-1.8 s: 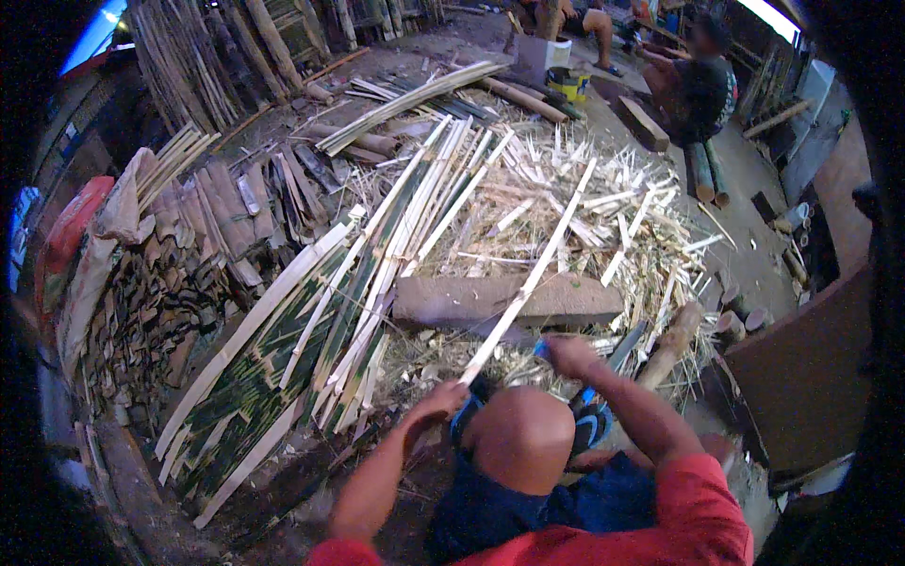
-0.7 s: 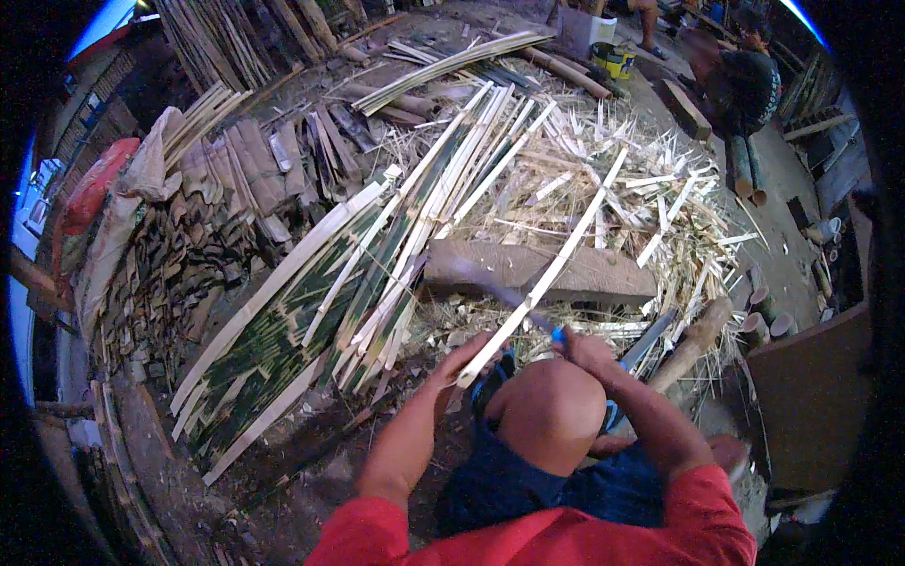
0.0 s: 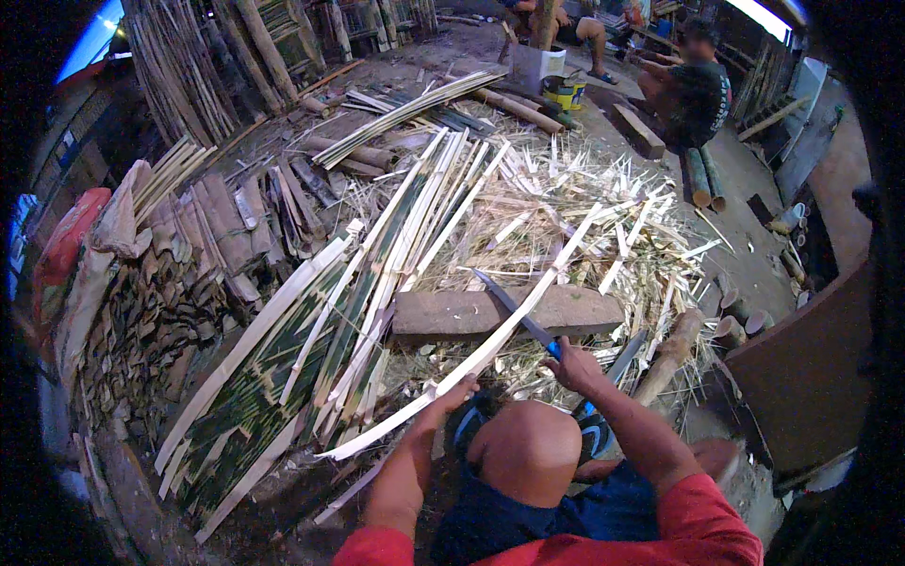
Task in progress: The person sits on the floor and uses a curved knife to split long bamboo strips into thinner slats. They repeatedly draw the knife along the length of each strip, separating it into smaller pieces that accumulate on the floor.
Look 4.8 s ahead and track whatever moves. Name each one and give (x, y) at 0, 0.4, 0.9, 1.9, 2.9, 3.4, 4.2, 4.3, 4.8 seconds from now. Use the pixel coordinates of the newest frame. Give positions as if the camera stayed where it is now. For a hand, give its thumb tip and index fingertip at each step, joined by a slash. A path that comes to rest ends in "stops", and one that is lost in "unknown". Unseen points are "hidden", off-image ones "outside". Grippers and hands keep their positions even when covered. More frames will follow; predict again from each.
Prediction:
curved knife with blue handle: (520, 314) (532, 301) (531, 308) (511, 355) (565, 324) (590, 295) (562, 338) (589, 327) (552, 318)
long green-backed bamboo strip: (488, 347) (474, 374) (460, 383) (440, 400) (483, 331) (483, 331) (488, 338) (478, 347) (469, 363)
pale thin bamboo slat: hidden hidden hidden hidden (513, 279) (550, 294) (616, 249) stops
left hand: (471, 380)/(470, 386) (452, 406)/(455, 411) (426, 413)/(431, 420) (439, 417)/(432, 428) (437, 370)/(433, 351) (520, 348)/(515, 343) (513, 301)/(521, 278) (495, 334)/(496, 313) (459, 391)/(456, 379)
right hand: (546, 361)/(567, 345) (559, 343)/(569, 339) (562, 345)/(574, 341) (567, 365)/(574, 355) (564, 376)/(569, 383) (583, 373)/(581, 372) (571, 384)/(573, 395) (587, 371)/(586, 382) (574, 365)/(586, 361)

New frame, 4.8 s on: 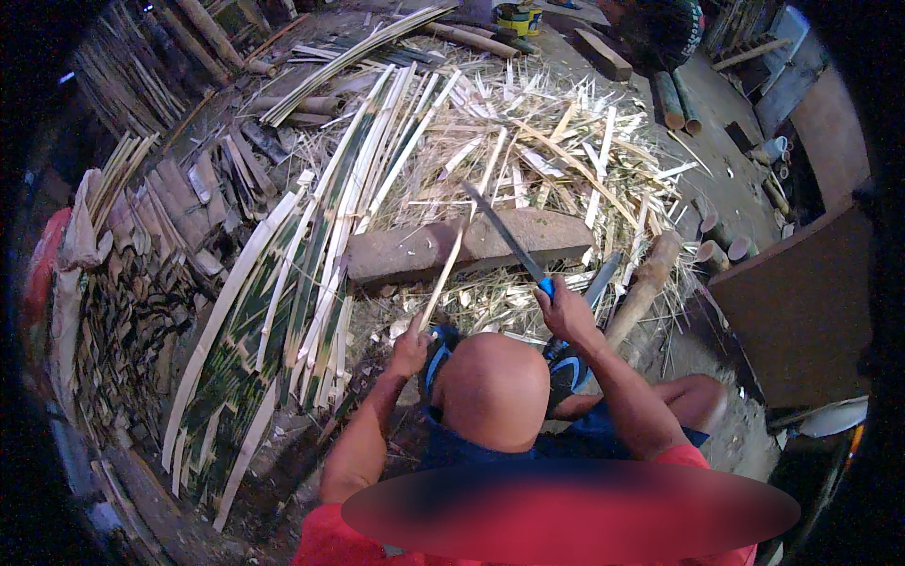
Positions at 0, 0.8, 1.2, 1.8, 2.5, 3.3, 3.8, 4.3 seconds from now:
curved knife with blue handle: (512, 245) (440, 319) (454, 306) (562, 200) (478, 250) (448, 310) (467, 280) (568, 222)
long green-backed bamboo strip: (431, 300) (431, 307) (422, 322) (402, 341) (413, 343) (412, 339) (415, 335) (396, 352)
left hand: (425, 331)/(421, 319) (414, 347)/(406, 345) (404, 355)/(401, 348) (389, 360)/(386, 361) (419, 339)/(416, 345) (410, 352)/(408, 328) (418, 339)/(412, 332) (387, 380)/(386, 365)
right hand: (539, 293)/(553, 289) (515, 322)/(526, 310) (526, 313)/(537, 304) (574, 250)/(587, 252) (517, 299)/(533, 290) (505, 337)/(520, 320) (521, 315)/(537, 306) (566, 256)/(582, 257)

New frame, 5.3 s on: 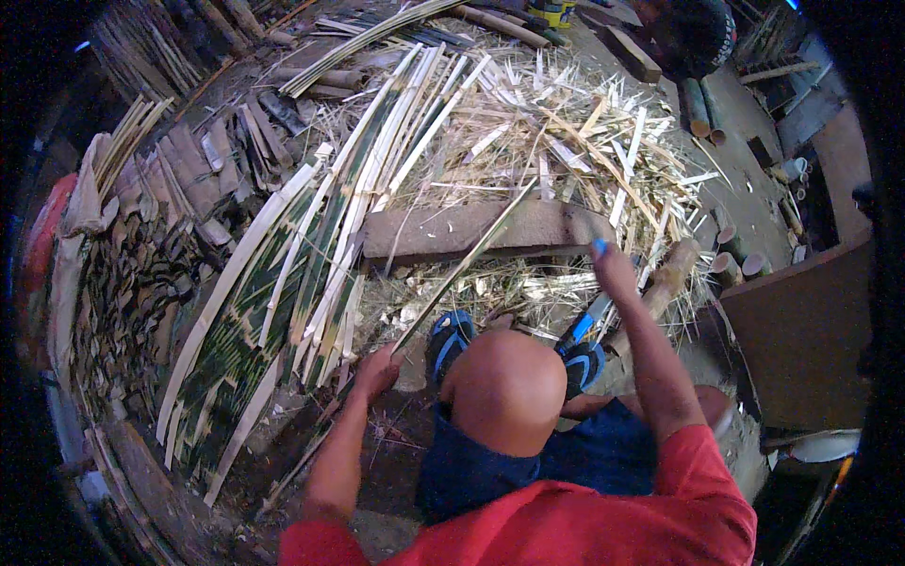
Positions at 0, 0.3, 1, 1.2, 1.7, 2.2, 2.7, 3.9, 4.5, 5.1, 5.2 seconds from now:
curved knife with blue handle: (584, 226) (533, 224) (523, 250) (502, 277) (580, 263) (604, 290) (604, 290) (560, 263) (452, 296) (495, 224) (463, 279)
long green-backed bamboo strip: (410, 333) (406, 320) (343, 290) (273, 189) (492, 212) (531, 161) (531, 161) (464, 215) (458, 249) (454, 257) (456, 258)
left hand: (407, 347)/(402, 341) (411, 328)/(405, 306) (408, 280)/(369, 263) (366, 228)/(330, 205) (434, 330)/(424, 307) (478, 192)/(493, 177) unknown
right hand: (583, 255)/(595, 257) (565, 272)/(582, 268) (547, 310)/(560, 305) (538, 329)/(554, 320) (556, 319)/(571, 317) (712, 251)/(683, 230) (729, 268)/(694, 217) (545, 325)/(554, 318) (520, 330)/(530, 313) (538, 266)/(555, 256) (530, 296)/(542, 284)

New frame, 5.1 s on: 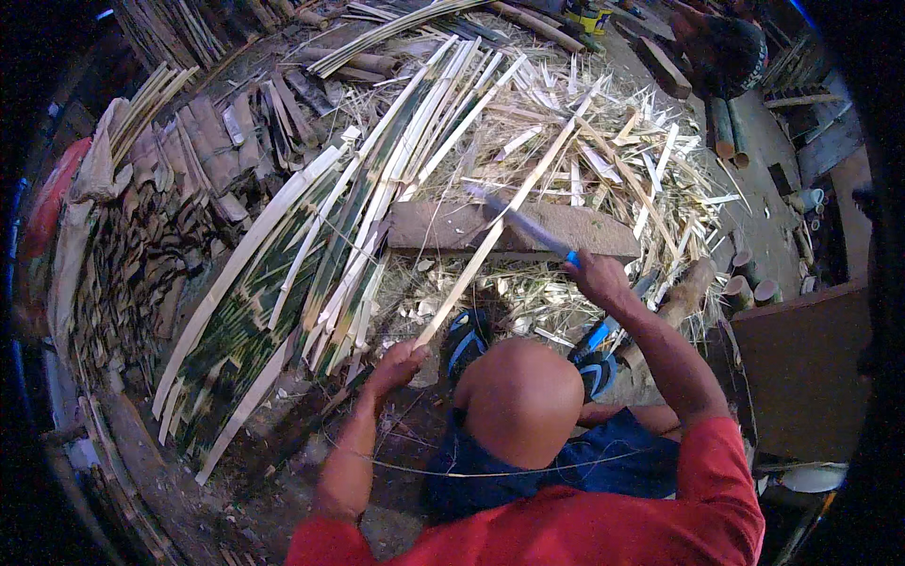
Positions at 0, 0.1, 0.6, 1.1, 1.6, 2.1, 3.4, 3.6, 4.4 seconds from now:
curved knife with blue handle: (527, 226) (489, 279) (570, 227) (467, 317) (583, 195) (484, 284) (517, 259) (543, 232) (537, 247)
left hand: (430, 347)/(424, 352) (429, 345)/(423, 349) (413, 346)/(411, 335) (432, 345)/(425, 341) (405, 363)/(400, 352) (427, 343)/(418, 341) (449, 325)/(441, 311) (445, 338)/(443, 330) (430, 339)/(425, 341)
right hand: (564, 272)/(581, 264) (553, 301)/(565, 291) (596, 268)/(610, 268) (532, 342)/(542, 332) (596, 249)/(608, 251) (538, 321)/(552, 311) (565, 290)/(577, 280) (576, 272)/(591, 271) (577, 291)/(588, 290)

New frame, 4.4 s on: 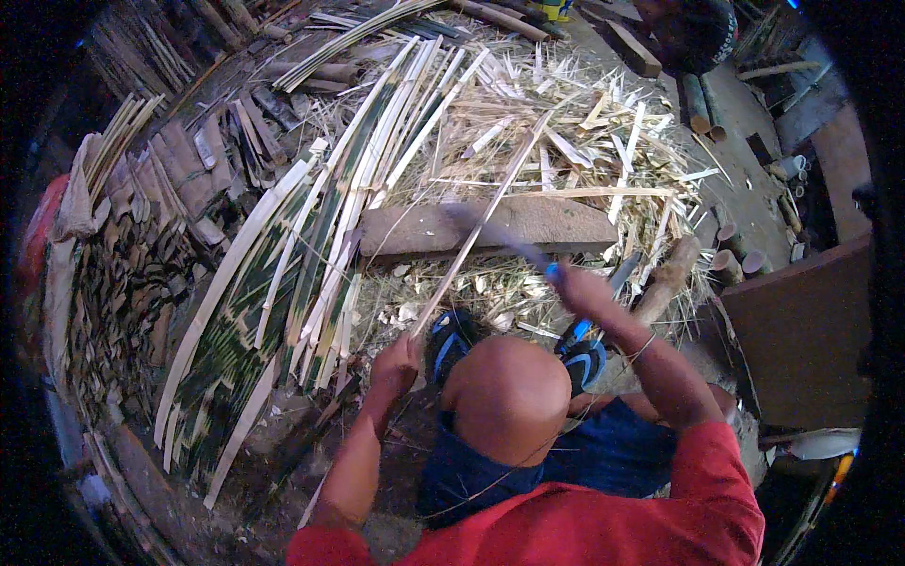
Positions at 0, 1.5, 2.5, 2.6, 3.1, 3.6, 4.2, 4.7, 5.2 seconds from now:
curved knife with blue handle: (509, 242) (565, 205) (445, 291) (465, 254) (517, 213) (566, 214) (564, 209) (588, 191) (505, 247)
long green-backed bamboo strip: (467, 248) (465, 276) (446, 315) (440, 320) (420, 346) (409, 352) (415, 341) (407, 339) (405, 343)
left hand: (412, 344)/(407, 347) (409, 359)/(401, 339) (444, 321)/(447, 337) (442, 324)/(445, 341) (422, 345)/(426, 359) (405, 347)/(414, 358) (413, 345)/(409, 346) (400, 358)/(395, 348) (412, 341)/(405, 337)
right hand: (555, 282)/(567, 280) (589, 255)/(604, 255) (509, 318)/(522, 305) (509, 304)/(523, 295) (538, 263)/(552, 258) (583, 244)/(592, 248) (575, 248)/(586, 245) (592, 239)/(605, 239) (549, 294)/(563, 283)

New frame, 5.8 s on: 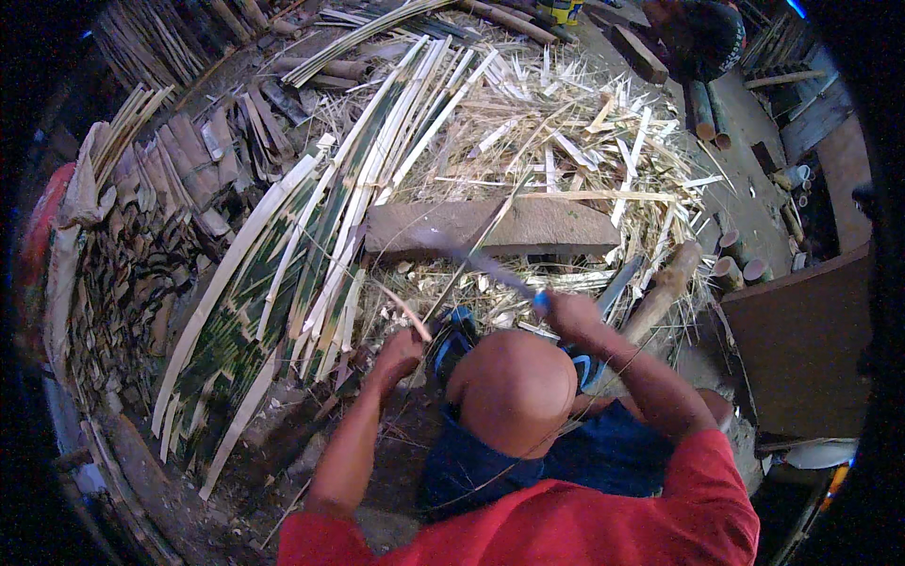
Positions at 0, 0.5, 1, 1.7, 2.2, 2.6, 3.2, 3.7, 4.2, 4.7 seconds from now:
curved knife with blue handle: (488, 265) (532, 229) (467, 273) (471, 286) (458, 249) (485, 265) (477, 277) (518, 269) (564, 266) (524, 254)
long green-backed bamboo strip: (417, 330) (415, 325) (343, 421) (300, 444) (300, 444) (300, 444) (300, 444) hidden hidden hidden
short bamboo shaving: hidden hidden hidden hidden hidden (344, 349) (331, 374) (346, 296) (799, 119) hidden
left hand: (417, 341)/(418, 340) (421, 333)/(413, 320) (393, 387)/(386, 370) (412, 383)/(403, 384) (413, 406)/(405, 395) (396, 319)/(375, 284) (411, 367)/(406, 343) (394, 279)/(388, 265) (689, 196)/(701, 184) (449, 269)/(446, 257)
right hand: (546, 309)/(552, 299) (563, 268)/(579, 266) (520, 330)/(531, 329) (519, 340)/(530, 339) (512, 316)/(523, 315) (512, 327)/(522, 329) (518, 345)/(528, 346) (526, 326)/(529, 335) (551, 305)/(545, 316) (526, 316)/(532, 321)

